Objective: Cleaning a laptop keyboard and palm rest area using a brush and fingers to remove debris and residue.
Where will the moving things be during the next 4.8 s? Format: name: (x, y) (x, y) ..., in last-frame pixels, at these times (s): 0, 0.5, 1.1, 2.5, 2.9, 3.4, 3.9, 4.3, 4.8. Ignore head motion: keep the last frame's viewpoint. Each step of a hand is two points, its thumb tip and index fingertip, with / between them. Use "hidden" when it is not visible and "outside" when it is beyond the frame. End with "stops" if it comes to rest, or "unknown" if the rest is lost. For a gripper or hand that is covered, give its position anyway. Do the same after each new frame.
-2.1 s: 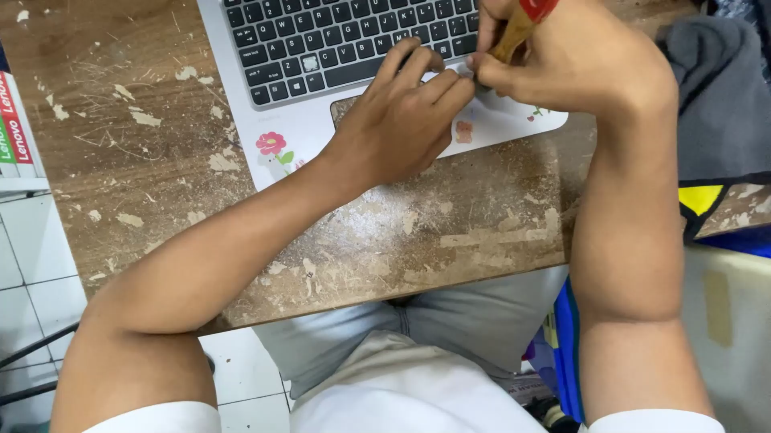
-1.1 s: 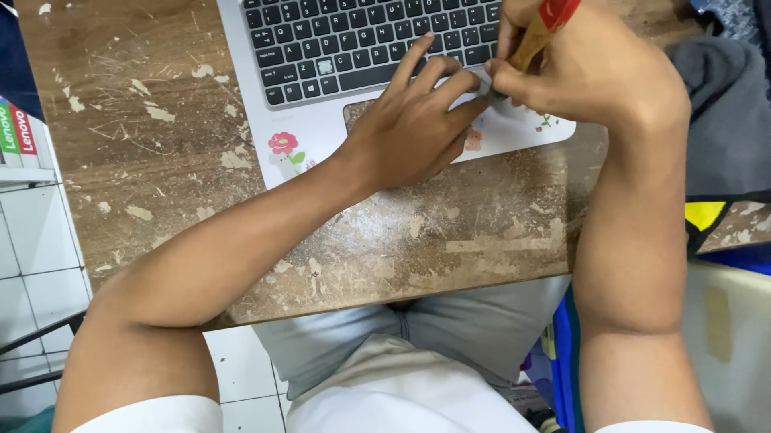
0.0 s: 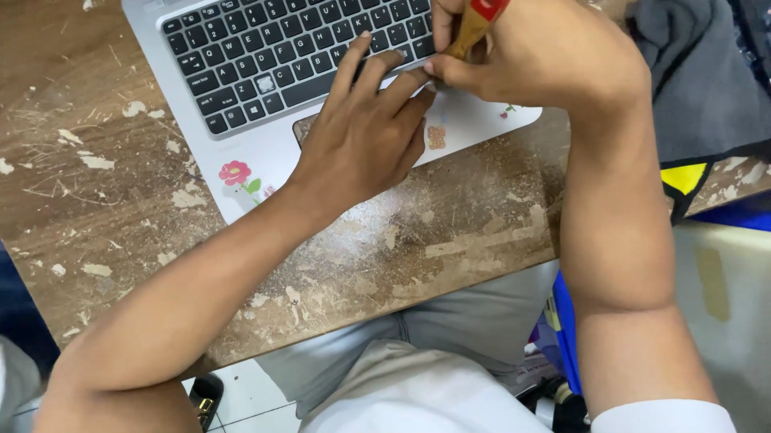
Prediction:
wooden brush with red-tipped handle: (470, 31) (473, 36) (485, 32) (479, 26) (479, 26) (480, 37) (491, 27) (501, 25) (489, 32)
right hand: (440, 62)/(452, 42) (444, 62)/(457, 55) (439, 61)/(459, 52) (433, 52)/(448, 42) (439, 45)/(450, 33) (430, 70)/(443, 56) (446, 54)/(460, 45) (448, 60)/(464, 50) (445, 71)/(462, 62)

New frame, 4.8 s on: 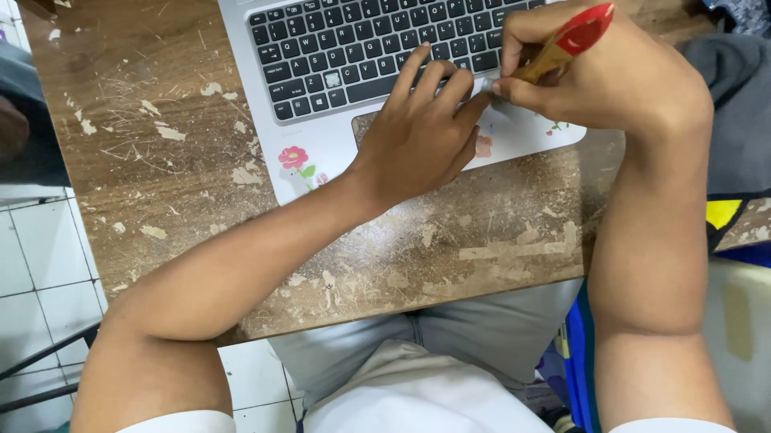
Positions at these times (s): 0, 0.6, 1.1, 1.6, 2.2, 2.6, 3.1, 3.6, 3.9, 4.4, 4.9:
wooden brush with red-tipped handle: (551, 55) (542, 46) (543, 50) (554, 42) (564, 29) (554, 39) (547, 42) (550, 42) (547, 38) (556, 42) (558, 38)
left hand: (489, 130)/(476, 95) (480, 126)/(478, 94) (489, 130)/(482, 87) (482, 128)/(477, 95) (482, 129)/(480, 104) (482, 130)/(488, 102) (484, 131)/(496, 84) (486, 128)/(479, 85) (486, 133)/(478, 89) (488, 136)/(473, 91) (488, 135)/(472, 93)
right hand: (502, 87)/(522, 80) (498, 63)/(514, 58) (488, 80)/(508, 73) (495, 62)/(514, 58) (509, 32)/(522, 28) (501, 54)/(516, 47) (488, 68)/(517, 55) (482, 73)/(514, 62) (482, 67)/(513, 63) (491, 80)/(510, 71) (485, 72)/(504, 65)

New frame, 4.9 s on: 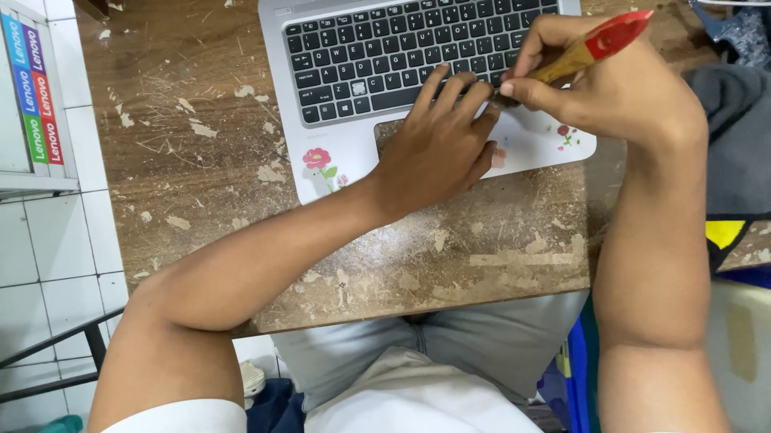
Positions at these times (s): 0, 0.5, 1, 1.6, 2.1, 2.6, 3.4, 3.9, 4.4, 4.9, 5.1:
wooden brush with red-tipped handle: (573, 59) (580, 59) (570, 61) (549, 56) (549, 60) (553, 64) (556, 64) (532, 76) (545, 76) stops
left hand: (502, 146)/(489, 106) (502, 145)/(491, 106) (501, 146)/(494, 102) (493, 140)/(494, 107) (492, 139)/(491, 111) (493, 138)/(489, 114) (487, 127)/(494, 104) (496, 126)/(484, 119) (498, 125)/(486, 114) (482, 121)/(474, 124) (472, 127)/(468, 130)
right hand: (503, 87)/(521, 82) (510, 90)/(526, 81) (510, 74)/(527, 74) (495, 74)/(535, 81) (491, 83)/(545, 85) (493, 92)/(542, 78) (489, 97)/(552, 96) (474, 118)/(543, 100) (487, 120)/(537, 102) (491, 132)/(517, 96) (491, 133)/(503, 96)

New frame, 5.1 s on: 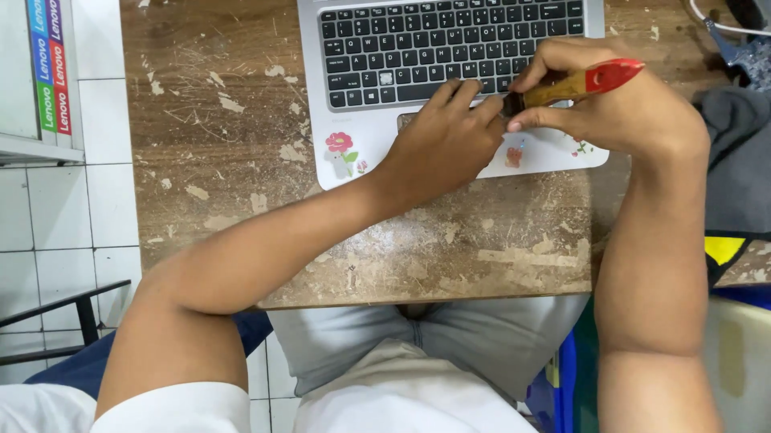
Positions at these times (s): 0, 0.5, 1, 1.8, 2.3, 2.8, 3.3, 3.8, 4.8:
wooden brush with red-tipped handle: (571, 87) (553, 86) (525, 80) (540, 76) (554, 62) (427, 84) (421, 101) (380, 119) (448, 129)
small laptop keycap: hidden hidden hidden hidden hidden (371, 117) (353, 125) (347, 128) (344, 112)
left hand: (493, 125)/(489, 129) (493, 174)/(487, 125) (495, 181)/(493, 118) (499, 165)/(479, 117) (466, 113)/(471, 110) (364, 145)/(358, 141) (344, 142)/(345, 128) (343, 142)/(347, 136) (336, 127)/(334, 102)
right hand: (512, 132)/(527, 98) (509, 126)/(518, 106) (493, 114)/(506, 113) (495, 106)/(497, 86) (490, 97)/(492, 92) (371, 113)/(377, 113) (368, 118)/(370, 107) (349, 132)/(352, 121) (374, 125)/(381, 116)

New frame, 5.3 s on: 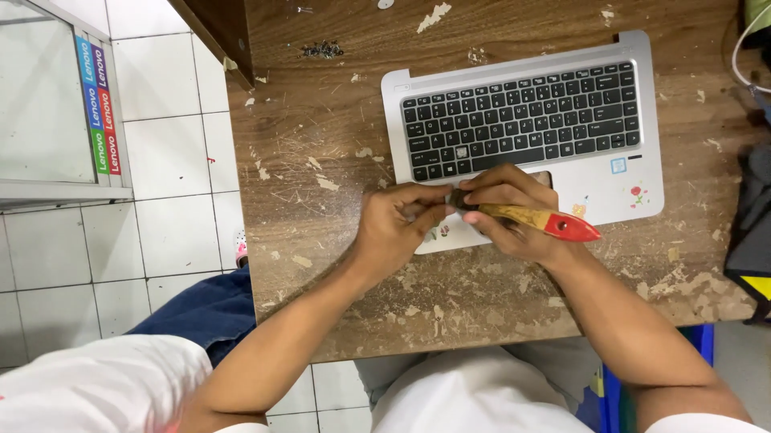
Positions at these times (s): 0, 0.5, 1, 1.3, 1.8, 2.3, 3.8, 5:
wooden brush with red-tipped handle: (526, 215) (529, 208) (520, 205) (526, 206) (526, 194) (521, 203) (525, 207) (505, 195)
right hand: (462, 212)/(464, 202) (466, 205)/(470, 197) (464, 197)/(470, 191) (464, 196)/(469, 188) (467, 189)/(472, 181) (463, 197)/(466, 189) (461, 204)/(462, 196) (454, 193)/(459, 188)

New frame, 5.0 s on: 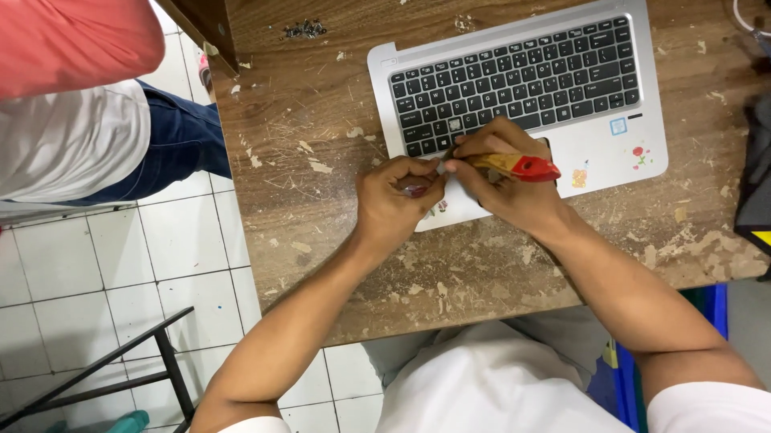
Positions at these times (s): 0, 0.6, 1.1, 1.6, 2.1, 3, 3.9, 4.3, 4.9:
wooden brush with red-tipped handle: (501, 162) (506, 164) (506, 161) (504, 162) (527, 142) (532, 109) (530, 91) (533, 91) (540, 101)
small laptop keycap: (442, 167) (443, 168) (443, 166) (442, 168) (438, 160) (467, 127) (451, 110) (454, 114) (447, 103)
left hand: (452, 182)/(439, 170) (451, 184)/(440, 170) (449, 181)/(440, 169) (445, 180)/(436, 169) (441, 173)/(435, 157) (463, 136)/(467, 116) (443, 113)/(450, 103) (444, 123)/(448, 115) (440, 127)/(442, 105)
right hand: (449, 165)/(454, 159) (449, 165)/(456, 162) (448, 165)/(453, 161) (448, 166)/(453, 164) (474, 168)/(485, 173) (522, 148)/(518, 89) (456, 117)/(449, 114) (464, 116)/(456, 114) (469, 99)/(456, 104)

